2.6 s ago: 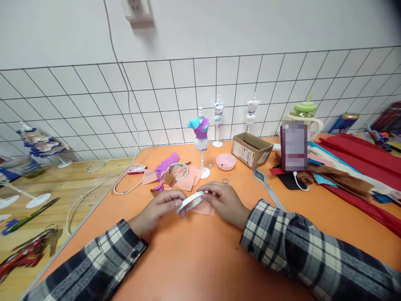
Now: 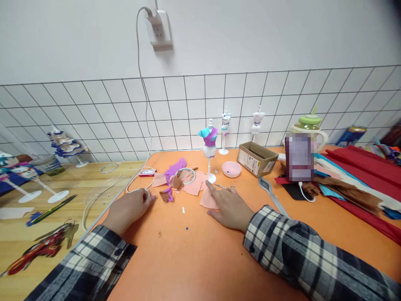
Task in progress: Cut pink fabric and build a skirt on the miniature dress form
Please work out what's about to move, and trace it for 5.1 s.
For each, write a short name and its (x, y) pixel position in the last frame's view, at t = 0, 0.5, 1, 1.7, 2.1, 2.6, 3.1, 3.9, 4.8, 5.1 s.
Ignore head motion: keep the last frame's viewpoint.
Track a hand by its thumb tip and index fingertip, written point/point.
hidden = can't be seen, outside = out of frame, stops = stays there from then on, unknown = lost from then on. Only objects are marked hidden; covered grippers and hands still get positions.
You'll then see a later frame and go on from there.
pink fabric rectangle: (208, 197) (200, 197) (165, 155) (163, 184) stops
thin strip of white tape: hidden hidden (219, 165) (229, 185) (202, 184) (206, 194) (207, 199) (207, 195) (206, 189) (206, 194)
left hand: (154, 196)/(146, 203) (168, 197)/(168, 180) (160, 163)/(162, 160) (189, 190)/(195, 183) (202, 188)/(203, 198) (203, 197)/(206, 197) (204, 203)/(206, 206) (205, 197)/(207, 197) (206, 195)/(205, 201) (204, 192)/(205, 191)
right hand: (211, 207)/(207, 182) (210, 205)/(202, 188) (216, 196)/(214, 173) (231, 180)/(234, 185) (219, 193)/(213, 188) (212, 202)/(203, 195) (213, 201)/(207, 201) (214, 200)/(203, 195) (214, 195)/(210, 196) (213, 198)/(209, 200)

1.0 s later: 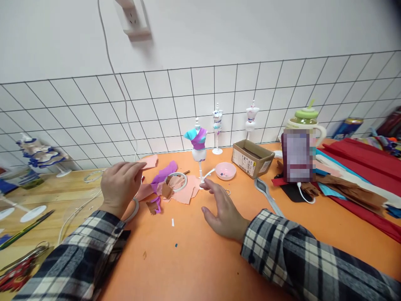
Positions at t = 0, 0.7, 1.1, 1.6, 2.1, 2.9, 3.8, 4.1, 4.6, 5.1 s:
pink fabric rectangle: (148, 162) (147, 197) stops
thin strip of white tape: (209, 173) (222, 192) (192, 193) (196, 205) (198, 211) (198, 206) (196, 200) (196, 206) (197, 203) (192, 191)
left hand: (143, 173)/(146, 168) (176, 202)/(184, 193) (191, 199)/(193, 210) (193, 209)/(197, 207) (194, 216)/(197, 219) (195, 209)/(198, 207) (195, 208)/(195, 214) (193, 205)/(195, 202) (195, 207)/(193, 209) (192, 198)/(191, 189)
right hand: (206, 209)/(203, 183) (224, 187)/(228, 192) (211, 204)/(204, 198) (204, 213)/(194, 206) (204, 213)/(198, 213) (206, 211)/(193, 206) (205, 206)/(201, 207) (204, 210)/(200, 212) (205, 207)/(200, 206) (204, 211)/(197, 197)

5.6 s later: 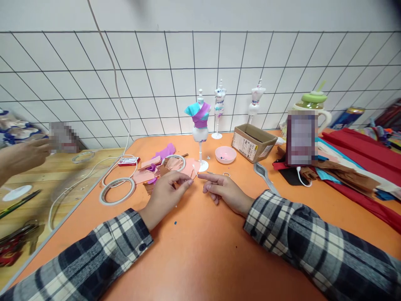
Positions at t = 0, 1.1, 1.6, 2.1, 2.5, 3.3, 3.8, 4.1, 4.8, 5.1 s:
thin strip of white tape: (193, 174) (199, 195) (201, 197) (198, 199) (197, 198) (188, 189) hidden hidden hidden hidden
left hand: (191, 181)/(191, 181) (194, 198)/(196, 200) (196, 201)/(198, 205) (193, 201)/(195, 205) (189, 204)/(192, 207) (185, 194)/(180, 197) (200, 195)/(201, 188) (204, 200)/(201, 195) (201, 196)/(198, 202) (196, 193)/(194, 202)
right hand: (205, 188)/(197, 176) (203, 196)/(199, 196) (206, 199)/(204, 199) (202, 198)/(200, 201) (199, 196)/(205, 195) (211, 181)/(214, 186) (206, 189)/(209, 189) stops

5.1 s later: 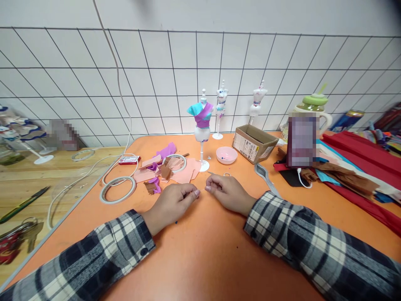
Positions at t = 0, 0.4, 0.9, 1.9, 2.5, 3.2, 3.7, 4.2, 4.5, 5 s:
left hand: (197, 193)/(195, 202) (189, 181)/(188, 192) (192, 181)/(195, 184) (200, 183)/(201, 196) (205, 188)/(210, 196) (226, 192)/(225, 179) (225, 194)/(224, 181) (224, 194)/(224, 182) (223, 195)/(223, 180) (224, 194)/(223, 183)
right hand: (207, 189)/(209, 190) (215, 176)/(215, 180) (203, 192)/(196, 190) (254, 138)/(249, 133) (212, 183)/(210, 186) (226, 175)/(224, 177) stops

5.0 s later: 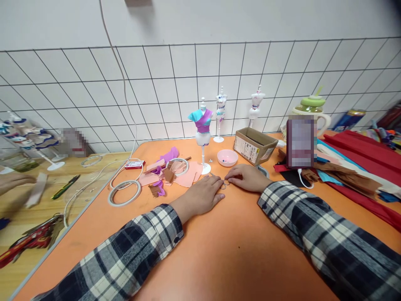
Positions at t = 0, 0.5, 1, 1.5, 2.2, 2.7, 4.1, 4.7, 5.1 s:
left hand: (225, 195)/(225, 185) (218, 188)/(223, 184) (219, 188)/(224, 184) (219, 190)/(224, 186) (218, 192)/(222, 190) (218, 193)/(222, 185) (218, 193)/(222, 186) (217, 193)/(221, 180) (182, 179)/(177, 177)
right hand: (229, 179)/(225, 180) (224, 188)/(223, 188) (225, 183)/(220, 181) (225, 184)/(221, 184) (228, 185)/(222, 184) (228, 185)/(222, 184) (228, 179)/(223, 181) (226, 182)/(224, 178) (227, 181)/(221, 180)

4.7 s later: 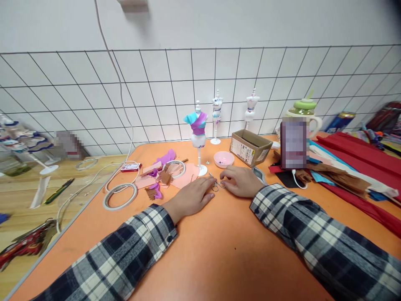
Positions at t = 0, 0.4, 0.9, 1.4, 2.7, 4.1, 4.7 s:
pink fabric piece: (192, 172) (192, 172) (192, 172) (182, 184) (202, 193) (198, 199) (198, 198)
small metal scissors: (217, 185) (219, 178) stops
left hand: (213, 195)/(217, 182) (179, 182)/(174, 180) (169, 184)/(173, 181) (174, 183)/(177, 177) (198, 226)/(203, 211) (195, 212)/(192, 217) (195, 212)/(195, 215)
right hand: (222, 184)/(220, 180) (224, 183)/(217, 182) (206, 190)/(198, 187) (189, 189)/(190, 191) (209, 208)/(206, 207) (207, 207)/(207, 210) (207, 205)/(207, 209)

